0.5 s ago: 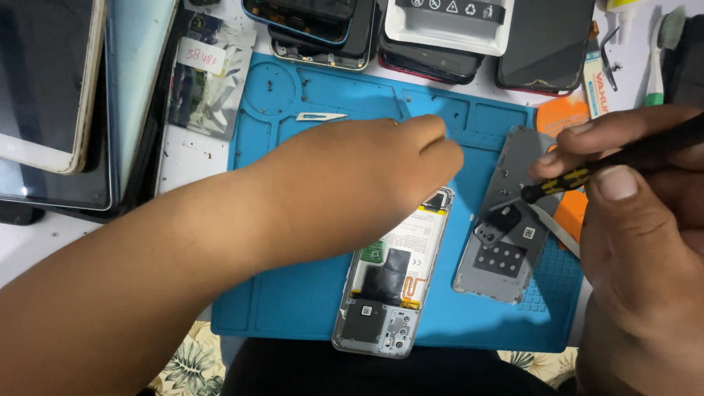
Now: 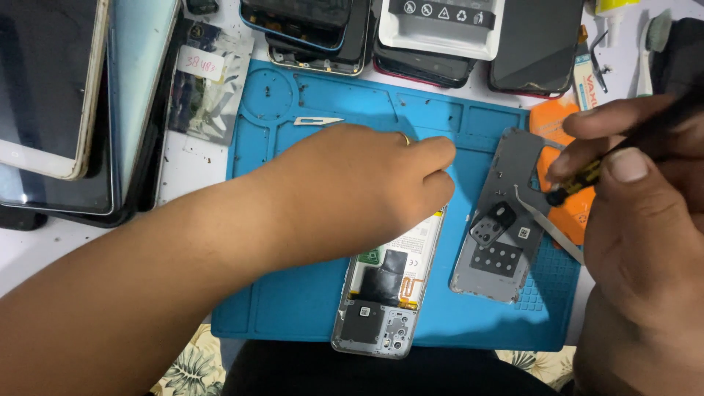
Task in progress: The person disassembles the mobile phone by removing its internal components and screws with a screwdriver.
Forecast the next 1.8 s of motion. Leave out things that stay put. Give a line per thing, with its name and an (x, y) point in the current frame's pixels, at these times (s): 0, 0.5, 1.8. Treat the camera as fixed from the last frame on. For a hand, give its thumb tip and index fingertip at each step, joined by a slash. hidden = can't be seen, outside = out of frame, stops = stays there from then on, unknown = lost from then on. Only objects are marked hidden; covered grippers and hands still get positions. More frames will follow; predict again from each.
black and yellow precision screwdriver: (625, 148) (504, 204) (642, 134)
left hand: (378, 176)/(394, 204) (458, 200)/(429, 212) (357, 239)/(340, 179)
right hand: (625, 152)/(605, 117) (452, 233)/(486, 162) (604, 134)/(570, 128)

